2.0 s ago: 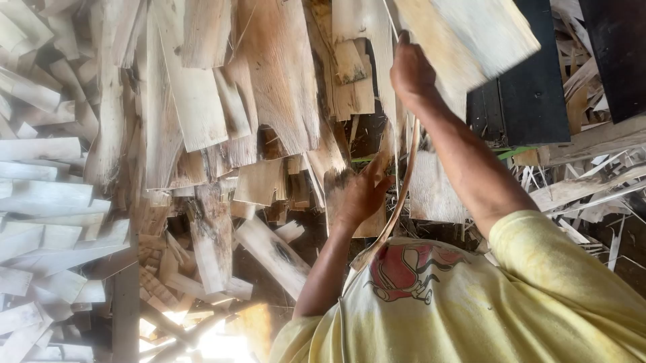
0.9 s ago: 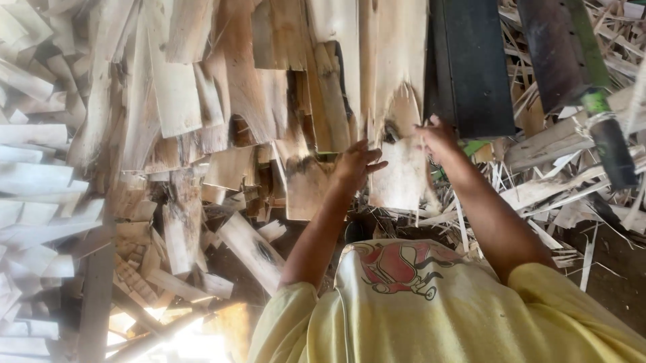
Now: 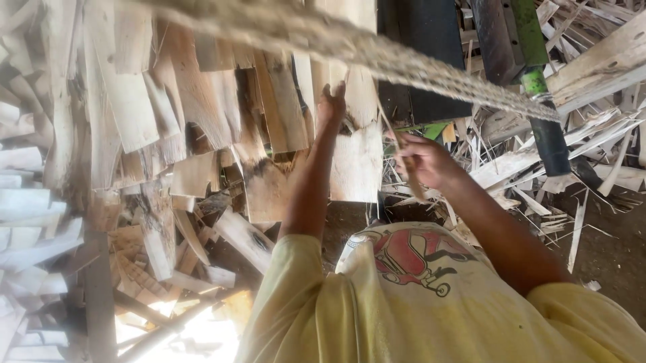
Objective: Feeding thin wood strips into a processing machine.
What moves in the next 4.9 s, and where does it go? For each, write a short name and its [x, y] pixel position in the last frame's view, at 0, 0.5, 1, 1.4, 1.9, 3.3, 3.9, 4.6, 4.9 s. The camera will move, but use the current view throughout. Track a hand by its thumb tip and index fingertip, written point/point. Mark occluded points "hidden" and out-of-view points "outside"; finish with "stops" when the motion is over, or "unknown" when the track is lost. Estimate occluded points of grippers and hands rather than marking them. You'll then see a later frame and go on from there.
wide pale wood veneer sheet: [353, 66] [388, 44] [387, 56] [387, 56] [391, 63] [306, 81] [323, 79] [305, 74] [314, 76]
green cutter blade lever with black handle: [527, 55] [527, 55] [527, 55] [527, 55] [527, 55] [500, 84] [542, 53] [497, 83] [542, 53]
thin brown wood sliver: [400, 151] [461, 200] [469, 193] [471, 194] [482, 208] hidden hidden hidden hidden
left hand: [342, 83]/[326, 86] [380, 66]/[370, 70] [367, 70]/[347, 48] [375, 75]/[355, 52] [376, 54]/[353, 48] [348, 83]/[351, 87] [367, 80]/[369, 84] [364, 77]/[363, 82] [366, 75]/[368, 82]
right hand: [403, 152]/[387, 135] [462, 189]/[458, 172] [464, 177]/[457, 166] [467, 178]/[460, 178] [492, 185]/[486, 181] [485, 172]/[521, 121] [545, 147]/[551, 82] [494, 164]/[504, 141] [554, 137]/[550, 115]

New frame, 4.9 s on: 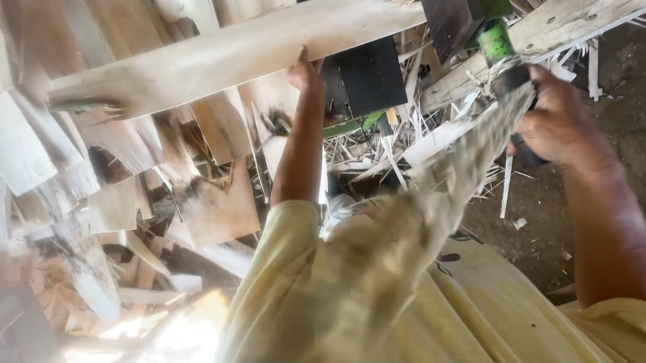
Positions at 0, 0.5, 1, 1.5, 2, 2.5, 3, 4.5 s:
wide pale wood veneer sheet: [242, 55] [224, 59] [217, 67] [211, 62] [216, 92] [215, 79] [280, 45] [297, 70]
green cutter blade lever with black handle: [488, 20] [439, 42] [410, 59] [442, 43] [426, 24] [418, 4] [426, 26] [459, 69]
left hand: [302, 47]/[306, 54] [302, 46]/[305, 54] [304, 47]/[303, 52] [283, 66]/[287, 67] [271, 113]/[268, 111] [297, 119]/[292, 115] [263, 87]/[240, 70] [256, 58]/[255, 55]
right hand: [505, 112]/[499, 87] [448, 128]/[457, 108] [431, 140]/[448, 116] [454, 139]/[459, 111] [439, 138]/[447, 120] [432, 133]/[443, 124] [436, 140]/[443, 126] [455, 149]/[475, 129]

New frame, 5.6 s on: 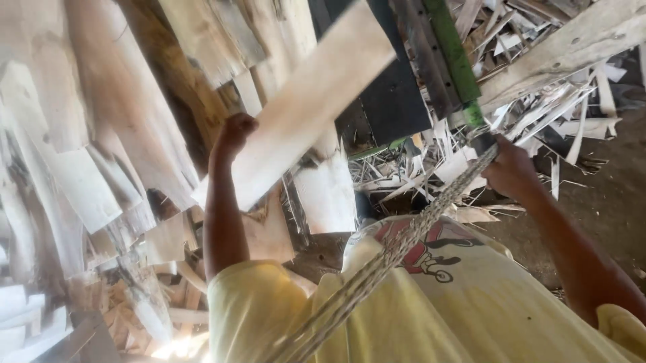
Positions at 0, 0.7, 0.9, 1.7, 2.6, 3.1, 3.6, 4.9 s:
wide pale wood veneer sheet: [298, 109] [293, 75] [348, 80] [373, 69] [351, 44] [362, 55] [373, 47] [339, 15]
green cutter blade lever with black handle: [456, 71] [439, 60] [443, 65] [428, 65] [404, 69] [414, 73] [419, 59] [400, 55]
left hand: [255, 123]/[255, 128] [262, 25]/[268, 22] [306, 31]/[306, 25] [356, 84]/[338, 57] [357, 69]/[340, 41] [354, 64]/[343, 37] [365, 45]/[348, 20] [357, 62]/[338, 26]
right hand: [474, 161]/[486, 145] [458, 158]/[464, 140] [459, 153]/[461, 135] [446, 163]/[456, 118] [422, 168]/[435, 129] [424, 167]/[433, 130] [435, 154]/[439, 125] [420, 162]/[432, 125]

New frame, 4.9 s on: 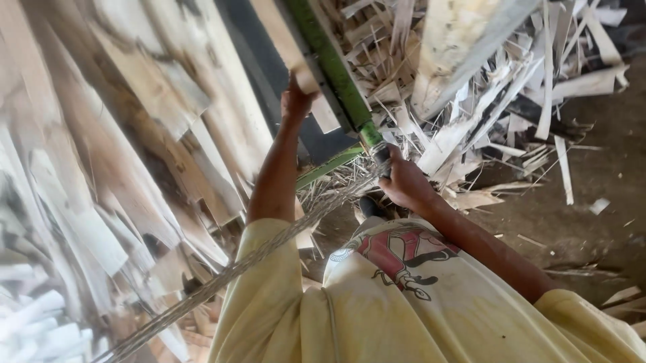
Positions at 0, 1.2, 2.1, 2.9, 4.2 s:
wide pale wood veneer sheet: [293, 55] [309, 90] [317, 98] [299, 98] [218, 143]
green cutter blade lever with black handle: [341, 91] [281, 131] [282, 127] [288, 107] [288, 107]
left hand: [319, 93]/[294, 65] [325, 86]/[304, 63] [325, 88]/[303, 71] [309, 104]/[300, 99] [324, 88]/[327, 72]
right hand: [384, 183]/[391, 145] [398, 178]/[399, 147] [384, 175]/[388, 153] [355, 110]/[350, 112] [378, 61]/[384, 38]

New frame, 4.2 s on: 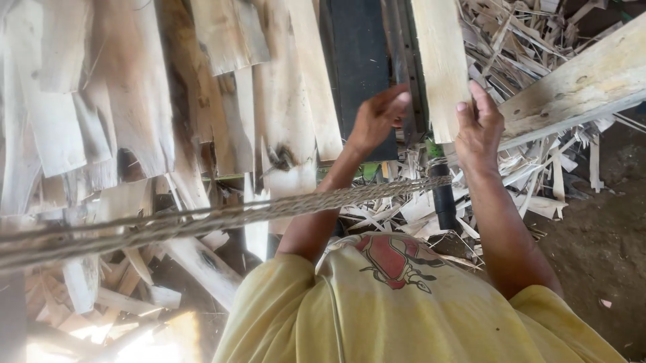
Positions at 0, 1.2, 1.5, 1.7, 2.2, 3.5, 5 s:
green cutter blade lever with black handle: [422, 111] [422, 111] [422, 111] [422, 111] [422, 111] [422, 119] [424, 125]
narrow pale veneer strip: [442, 61] [290, 113] [263, 51] [346, 87] [367, 102] [387, 97] [358, 113]
left hand: [402, 100]/[405, 88] [219, 166]/[250, 133] [312, 142]/[291, 118] [357, 154]/[342, 148] [373, 128]/[367, 129] [385, 106]/[365, 84] [360, 129]/[350, 119]
right hand: [458, 99]/[469, 82] [330, 73]/[322, 64] [324, 77]/[339, 79] [348, 38]/[360, 47] [461, 116]/[468, 103] [427, 200]/[442, 158] [422, 195]/[433, 176]

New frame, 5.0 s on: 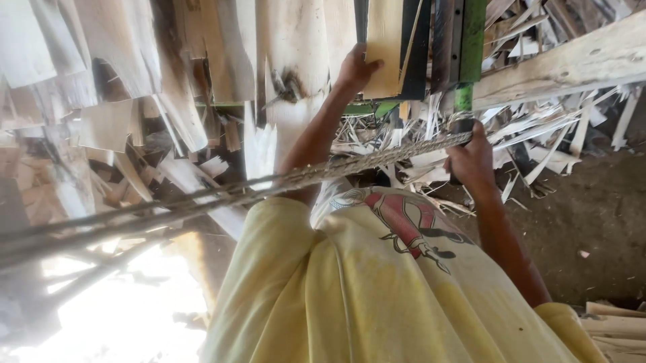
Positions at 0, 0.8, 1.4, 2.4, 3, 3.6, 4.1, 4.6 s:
wide pale wood veneer sheet: [341, 30] [341, 30] [341, 30] [341, 30] [341, 30] [341, 30] [341, 30] outside
green cutter blade lever with black handle: [467, 61] [470, 60] [470, 60] [491, 44] [465, 69] [495, 30] outside outside
narrow pale veneer strip: [384, 40] [385, 68] [362, 59] [301, 31] [320, 40] [350, 23] outside outside
left hand: [383, 62]/[373, 48] [378, 110]/[377, 109] [366, 78]/[366, 78] [339, 28]/[338, 30] [351, 38]/[349, 36] outside [358, 27]/[338, 22] [353, 31]/[355, 41]
right hand: [446, 147]/[463, 125] [417, 121]/[414, 125] [380, 111]/[378, 111] [469, 144]/[491, 107] [446, 147]/[463, 131] [509, 125]/[486, 111] [371, 68]/[387, 42] [392, 85]/[383, 80]

